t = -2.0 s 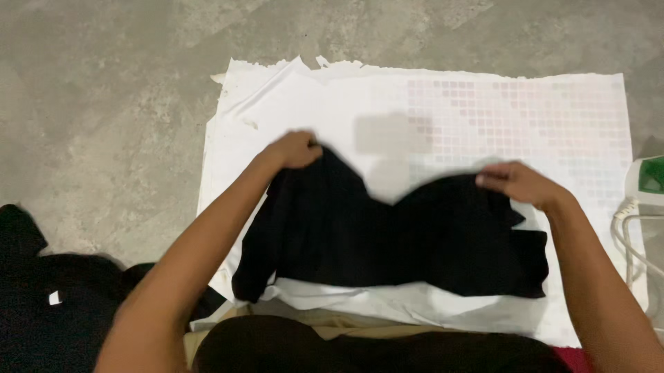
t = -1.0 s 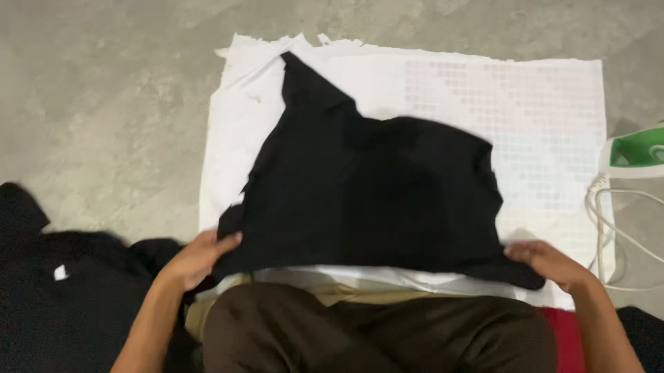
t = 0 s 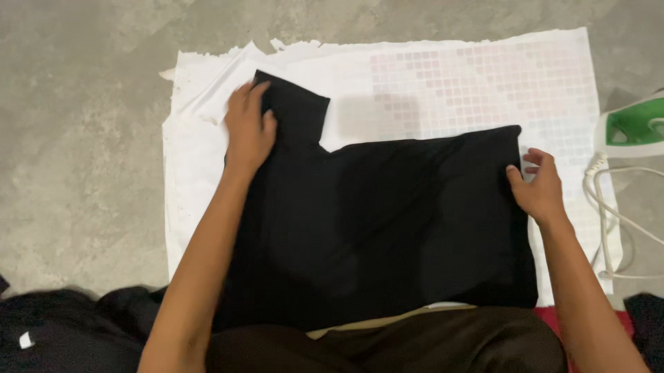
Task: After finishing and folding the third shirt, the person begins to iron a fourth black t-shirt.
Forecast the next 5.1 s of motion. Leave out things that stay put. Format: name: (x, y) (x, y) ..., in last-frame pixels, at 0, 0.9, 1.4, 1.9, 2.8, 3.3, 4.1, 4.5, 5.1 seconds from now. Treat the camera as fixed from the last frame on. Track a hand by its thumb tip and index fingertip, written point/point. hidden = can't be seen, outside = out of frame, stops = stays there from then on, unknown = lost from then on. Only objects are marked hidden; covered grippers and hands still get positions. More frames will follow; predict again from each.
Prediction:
black t-shirt: (368, 223) (373, 213) (380, 203) (373, 207) stops
green and white iron: (635, 126) (635, 126) (635, 126) (635, 126) (552, 51) (297, 125) (300, 114) (304, 88) (301, 84)
left hand: (267, 113)/(266, 84) (324, 121)/(304, 119) (338, 125)/(328, 106) (337, 173)/(328, 144) (284, 176)/(269, 148) (273, 178)/(263, 160) stops
right hand: (511, 166)/(533, 152) (511, 147)/(535, 135) (531, 151)/(553, 130) (548, 207)/(562, 187) (550, 75)/(555, 68) (282, 125)/(304, 112) (277, 109)/(310, 97) (276, 73)/(316, 67) (273, 65)/(315, 62)

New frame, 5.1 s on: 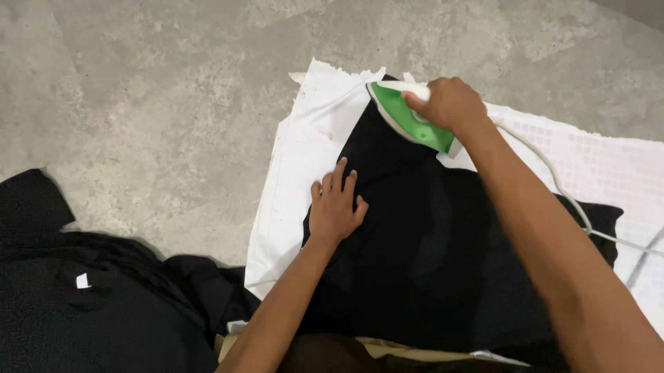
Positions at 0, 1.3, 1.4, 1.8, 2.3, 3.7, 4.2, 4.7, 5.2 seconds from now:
green and white iron: (412, 116) (408, 111) (411, 130) (405, 208) (378, 194) (515, 217) (541, 221) (463, 212) (593, 228)
left hand: (360, 198)/(353, 174) (358, 197)/(354, 161) (361, 196)/(352, 157) (346, 210)/(320, 159) (351, 223)/(318, 167) (327, 193)/(330, 180) (351, 183)/(350, 152) stops
right hand: (401, 94)/(431, 101) (393, 96)/(422, 99) (399, 116)/(429, 118) (382, 192)/(410, 191) (363, 178)/(393, 180) (494, 198)/(514, 210) (515, 207)/(538, 217) (413, 203)/(432, 203) (568, 214)/(589, 227)

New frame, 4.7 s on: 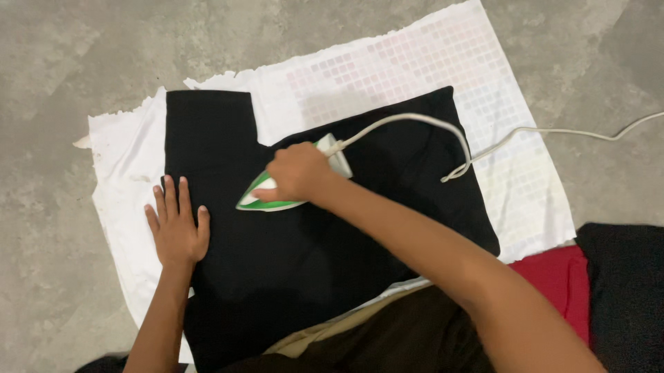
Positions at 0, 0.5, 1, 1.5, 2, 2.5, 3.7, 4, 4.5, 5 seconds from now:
green and white iron: (290, 181) (415, 125) (359, 148) (436, 110) (447, 80) (428, 77) (249, 212) (333, 188) (299, 207) (424, 126)
left hand: (203, 209)/(183, 181) (202, 209)/(184, 182) (203, 211)/(180, 181) (339, 199)/(343, 190) (491, 205)/(496, 177) (479, 167)/(467, 114) (198, 238)/(182, 210) (193, 239)/(185, 211) (192, 239)/(181, 211) (192, 239)/(180, 211)
right hand: (254, 197)/(285, 182) (397, 123)/(429, 120) (343, 153)/(374, 143) (419, 94)/(448, 98) (429, 63)/(483, 74) (409, 60)/(464, 70) (226, 229)/(253, 204) (321, 200)/(352, 179) (272, 228)/(308, 207) (403, 124)/(436, 121)

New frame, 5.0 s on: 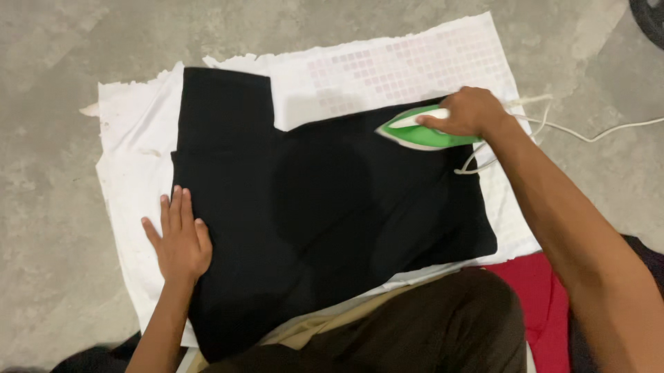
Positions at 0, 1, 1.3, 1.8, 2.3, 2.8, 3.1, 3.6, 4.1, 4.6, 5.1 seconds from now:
green and white iron: (434, 126) (269, 209) (346, 196) (347, 194) (323, 194) (363, 182) (378, 177) (356, 182) (406, 135) (255, 186) (257, 199)
left hand: (198, 222)/(186, 192) (191, 222)/(186, 190) (188, 224)/(184, 191) (186, 223)/(182, 192) (189, 221)/(184, 191) (192, 223)/(189, 195) (193, 222)/(188, 195) (194, 222)/(189, 195) (197, 222)/(191, 192) (192, 222)/(173, 193) (182, 216)/(170, 192)
right hand: (416, 123)/(443, 123) (241, 218)/(281, 203) (330, 202)/(365, 195) (331, 205)/(364, 193) (303, 204)/(337, 189) (347, 190)/(378, 180) (361, 185)/(401, 178) (338, 194)/(377, 185) (390, 135)/(422, 135) (221, 199)/(265, 178) (224, 215)/(260, 192)

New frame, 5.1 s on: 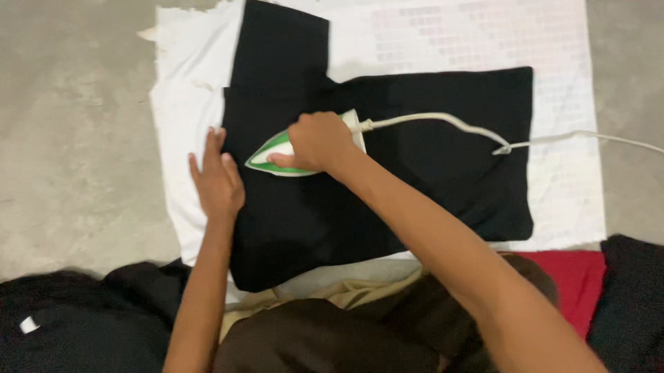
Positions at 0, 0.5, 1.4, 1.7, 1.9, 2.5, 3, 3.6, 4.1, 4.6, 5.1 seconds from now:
black t-shirt: (373, 155) (373, 155) (373, 155) (373, 155) (373, 155) (373, 155) (373, 155) (373, 155) (373, 155) (371, 182) (373, 177)
green and white iron: (301, 149) (470, 142) (496, 145) (343, 156) (299, 147) (480, 109) (311, 136) (325, 165) (513, 154) (568, 141) (572, 145)
left hand: (226, 155)/(216, 131) (232, 155)/(231, 135) (233, 162)/(230, 130) (229, 162)/(227, 130) (229, 161)/(221, 128) (232, 162)/(226, 131) (225, 160)/(222, 130) (228, 159)/(227, 131) (225, 161)/(221, 135) (229, 158)/(209, 137) (218, 161)/(211, 166)
right hand: (269, 160)/(303, 143) (458, 140)/(486, 137) (487, 143)/(518, 148) (322, 167)/(357, 158) (266, 148)/(306, 145) (473, 87)/(521, 110) (281, 142)/(319, 131) (301, 180)/(334, 166) (504, 148)/(542, 162) (617, 123)/(578, 161) (623, 129)/(595, 144)

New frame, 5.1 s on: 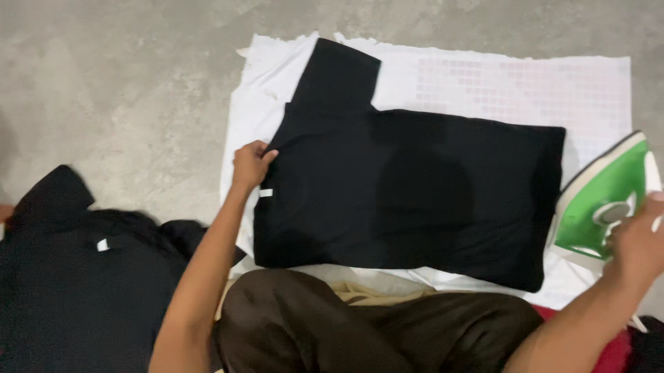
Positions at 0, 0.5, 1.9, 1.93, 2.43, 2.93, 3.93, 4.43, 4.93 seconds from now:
black t-shirt: (399, 186) (413, 152) (407, 150) (409, 150) (413, 131) (439, 128) (398, 120) (413, 120) (412, 130)
green and white iron: (608, 203) (618, 205) (640, 205) (643, 205) (630, 207) (615, 219) (618, 189) (640, 198) (621, 225)
left hand: (275, 151)/(269, 154) (268, 61)/(255, 63) (536, 158)/(536, 157) (538, 155)/(537, 155) (554, 83)/(570, 66) (302, 88)/(299, 80) (522, 88)/(529, 68) (537, 195)/(544, 180) (451, 189)/(458, 178)
right hand: (662, 193)/(634, 207) outside/(629, 234) outside/(643, 238) outside/(643, 237) outside/(636, 231) (626, 265)/(627, 244) outside/(635, 230) outside/(651, 227) (643, 244)/(644, 240)

